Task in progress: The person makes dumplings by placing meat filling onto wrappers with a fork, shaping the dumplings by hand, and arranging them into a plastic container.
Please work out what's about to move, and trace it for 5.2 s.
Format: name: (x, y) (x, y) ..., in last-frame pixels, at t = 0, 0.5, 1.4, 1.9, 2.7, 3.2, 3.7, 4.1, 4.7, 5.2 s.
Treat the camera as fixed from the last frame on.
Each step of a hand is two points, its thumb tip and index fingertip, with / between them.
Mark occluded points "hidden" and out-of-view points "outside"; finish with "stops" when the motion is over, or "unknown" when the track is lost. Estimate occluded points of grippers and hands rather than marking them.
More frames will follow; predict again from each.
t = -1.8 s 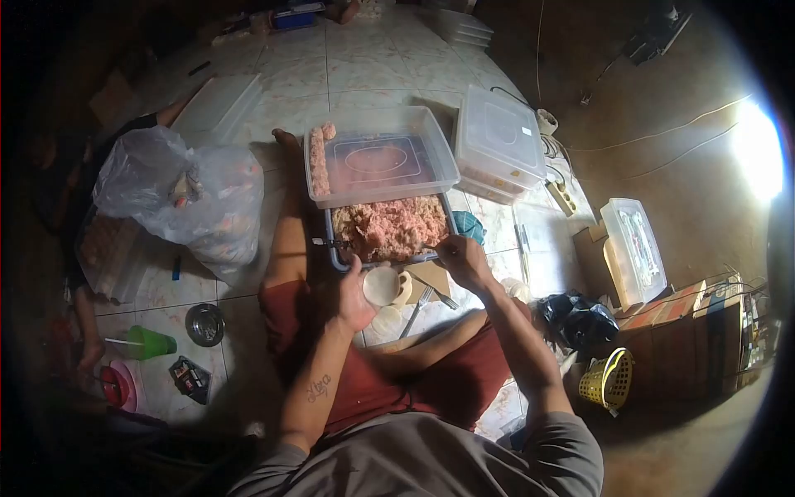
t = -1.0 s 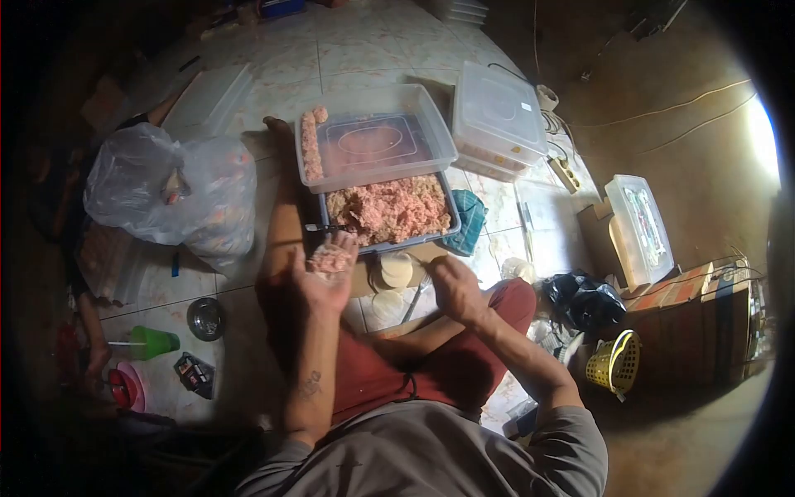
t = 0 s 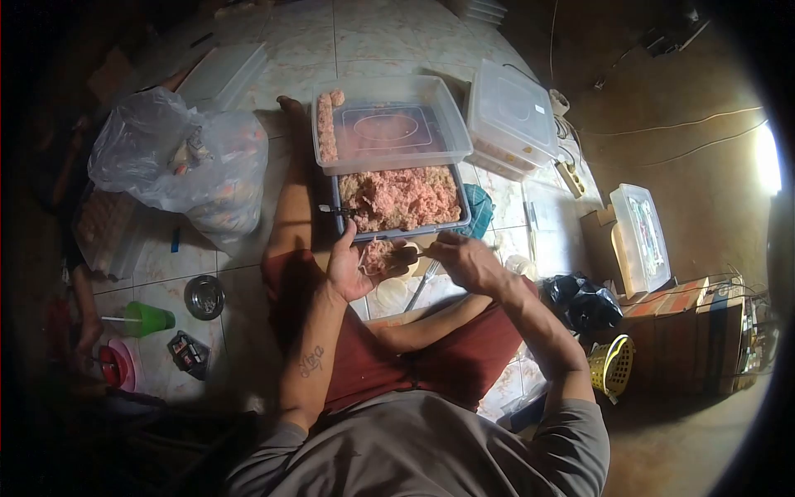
metal fork: (416, 250) (382, 263) (397, 285) (401, 268) (399, 223) (423, 247) (425, 251) (409, 265) (411, 257) (401, 257)
meat dumpling in round wrapper: (378, 257) (361, 249) (371, 276) (372, 279) (371, 265) (366, 246) (362, 250) (366, 242) (362, 241) (379, 254)
left hand: (349, 219)/(401, 235) (323, 230)/(366, 220) (349, 239)/(393, 252) (351, 232)/(401, 258) (381, 276)/(385, 263) (395, 248)/(377, 234) (393, 261)/(369, 237) (384, 250)/(374, 236) (393, 254)/(369, 233) (407, 265)/(389, 250)
right hand: (441, 258)/(427, 250) (403, 275)/(393, 268) (431, 281)/(420, 278) (435, 271)/(418, 265) (409, 237)/(402, 239) (432, 265)/(426, 257) (430, 270)/(420, 267) (423, 275)/(413, 266) (432, 279)/(424, 265) (441, 269)/(432, 261)

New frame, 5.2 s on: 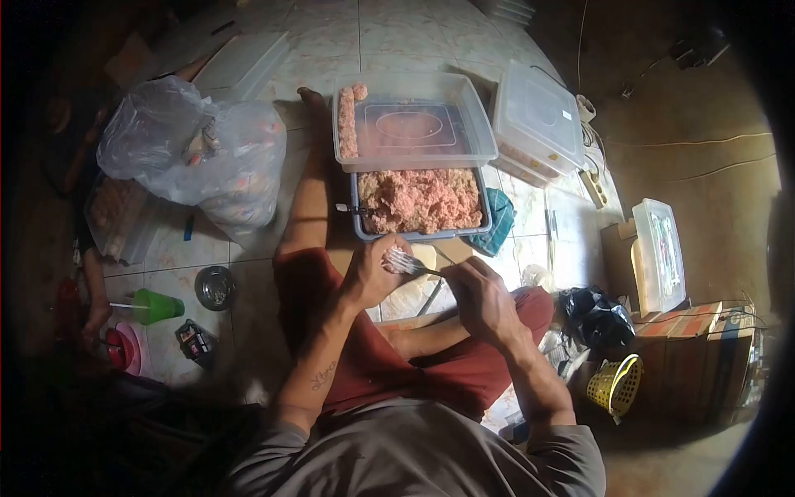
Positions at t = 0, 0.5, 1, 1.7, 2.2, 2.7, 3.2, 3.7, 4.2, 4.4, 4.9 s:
metal fork: (419, 267) (436, 265) (457, 263) (451, 265) (426, 272) (477, 230) (491, 218) hidden hidden hidden (473, 231)
meat dumpling in round wrapper: (395, 260) (397, 261) (393, 262) (393, 262) (400, 258) (384, 241) (379, 176) (361, 100) stops
left hand: (424, 273)/(406, 257) (425, 278)/(413, 259) (420, 279)/(411, 264) (426, 277)/(413, 261) (428, 276)/(413, 257) (404, 255)/(403, 235) (373, 186)/(377, 162) (312, 166)/(319, 172) (310, 170)/(320, 172) (270, 182)/(289, 164) (387, 220)/(415, 210)
right hand: (458, 281)/(449, 272) (464, 281)/(462, 278) (479, 282)/(478, 280) (474, 283)/(473, 281) (456, 283)/(456, 286) (491, 223)/(495, 227) (384, 177)/(391, 157) (354, 105)/(361, 90) (366, 103)/(380, 82) (424, 134)/(434, 138) (500, 225)/(499, 231)

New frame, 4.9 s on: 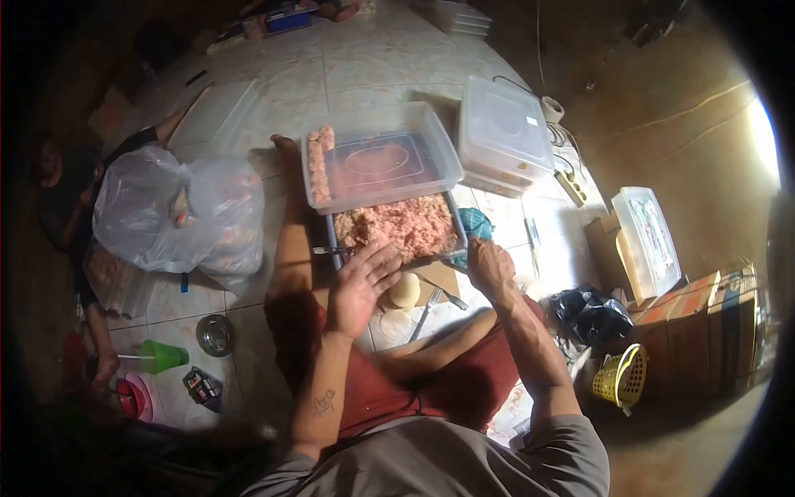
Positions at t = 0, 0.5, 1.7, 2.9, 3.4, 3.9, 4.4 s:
metal fork: (447, 255) (457, 231) (446, 225) (394, 275) (445, 239) (458, 233) (463, 290)
meat dumpling in round wrapper: (405, 288) (406, 288) (397, 294) (351, 285) (389, 269) (384, 298) (372, 315)
left hand: (354, 260)/(383, 245) (405, 297)/(408, 288) (392, 293)/(389, 296) (307, 267)/(352, 254) (350, 220)/(402, 220) (353, 264)/(402, 271) (346, 288)/(383, 293)
right hand: (471, 246)/(473, 251) (458, 236)/(458, 236) (459, 226)/(460, 228) (426, 286)/(416, 277) (448, 243)/(448, 238) (476, 236)/(476, 235) (473, 300)/(471, 294)

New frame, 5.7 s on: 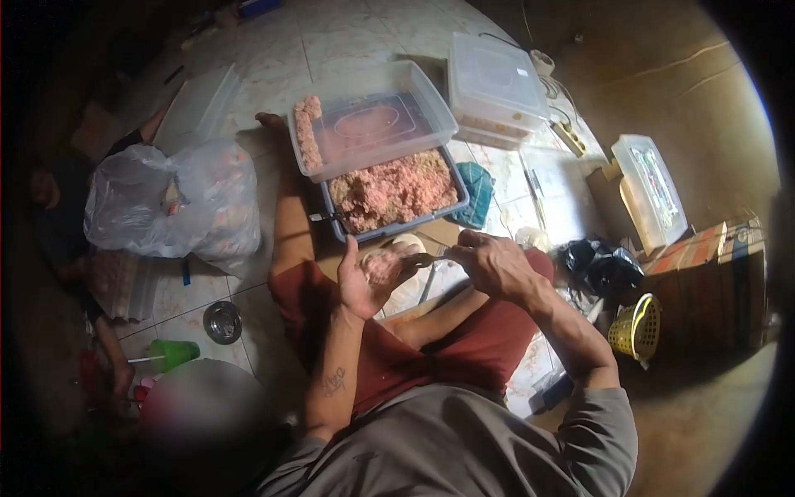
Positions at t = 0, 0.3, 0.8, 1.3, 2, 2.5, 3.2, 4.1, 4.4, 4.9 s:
metal fork: (425, 260) (399, 250) (468, 258) (472, 223) (401, 255) (402, 259) (406, 224) (424, 244) (409, 265) (422, 258)
meat dumpling in round wrapper: hidden (382, 264) (357, 277) (357, 277) (365, 256) (376, 268) (366, 253) (357, 242) (356, 248) (360, 253)
right hand: (463, 260)/(443, 252) (441, 257)/(423, 246) (487, 251)/(488, 253) (490, 223)/(485, 224) (427, 261)/(418, 253) (433, 269)/(422, 261) (420, 242)/(412, 239) (434, 259)/(425, 257) (418, 283)/(405, 286) (430, 277)/(420, 273)

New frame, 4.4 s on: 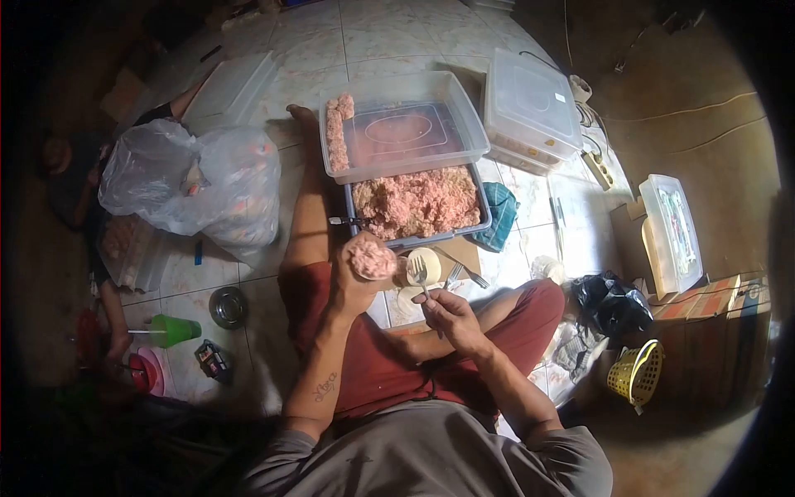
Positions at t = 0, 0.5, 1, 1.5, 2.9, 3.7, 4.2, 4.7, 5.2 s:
metal fork: (422, 282) (437, 276) (444, 274) (420, 290) (429, 223) (464, 221) (403, 269) (438, 237) (443, 236)
meat dumpling in round wrapper: (371, 260) (376, 265) (371, 262) (373, 264) (374, 271) (366, 272) (373, 268) (359, 275) (339, 281)
left hand: (402, 273)/(387, 254) (411, 274)/(391, 245) (408, 277)/(390, 255) (409, 286)/(389, 259) (408, 285)/(392, 272) (396, 290)/(380, 274) (404, 277)/(391, 265) (386, 275)/(374, 271) (367, 285)/(353, 281)
right hand: (428, 301)/(415, 302) (442, 297)/(432, 291) (445, 299)/(436, 295) (429, 311)/(420, 297) (466, 232)/(460, 226) (487, 225)/(485, 225) (439, 287)/(432, 278) (471, 255)/(468, 252) (461, 236)/(450, 230)

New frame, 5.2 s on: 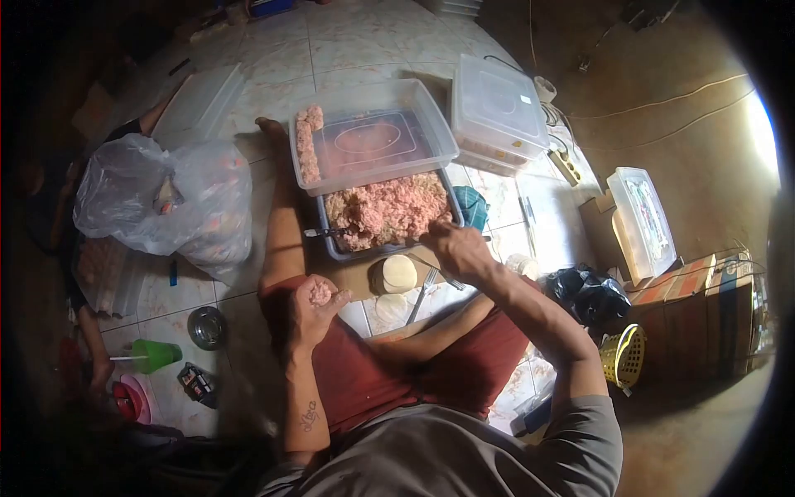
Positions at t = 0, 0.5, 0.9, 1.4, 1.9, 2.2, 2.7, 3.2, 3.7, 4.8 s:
metal fork: (420, 241) (408, 258) (443, 224) hidden hidden hidden hidden (460, 215) (460, 215) (451, 187)
meat dumpling in round wrapper: (319, 293) (357, 280) (356, 280) (319, 184) (313, 125) (313, 125) (307, 130) (319, 129) (314, 126) (373, 299)
left hand: (347, 295)/(333, 292) (383, 286)/(368, 280) (386, 300)/(369, 281) (321, 189)/(312, 164) (253, 212)/(265, 201) (254, 212)/(265, 205) (253, 218)/(266, 211) (283, 209)/(279, 206) (267, 213)/(271, 209) (394, 303)/(381, 301)
right hand: (436, 241)/(425, 235) (441, 266)/(433, 259) (458, 219)/(460, 218) (333, 191)/(329, 160) (316, 137)/(321, 120) (314, 136)/(320, 111) (421, 163)/(423, 170) (323, 138)/(332, 116) (315, 141)/(319, 118) (460, 190)/(466, 195)

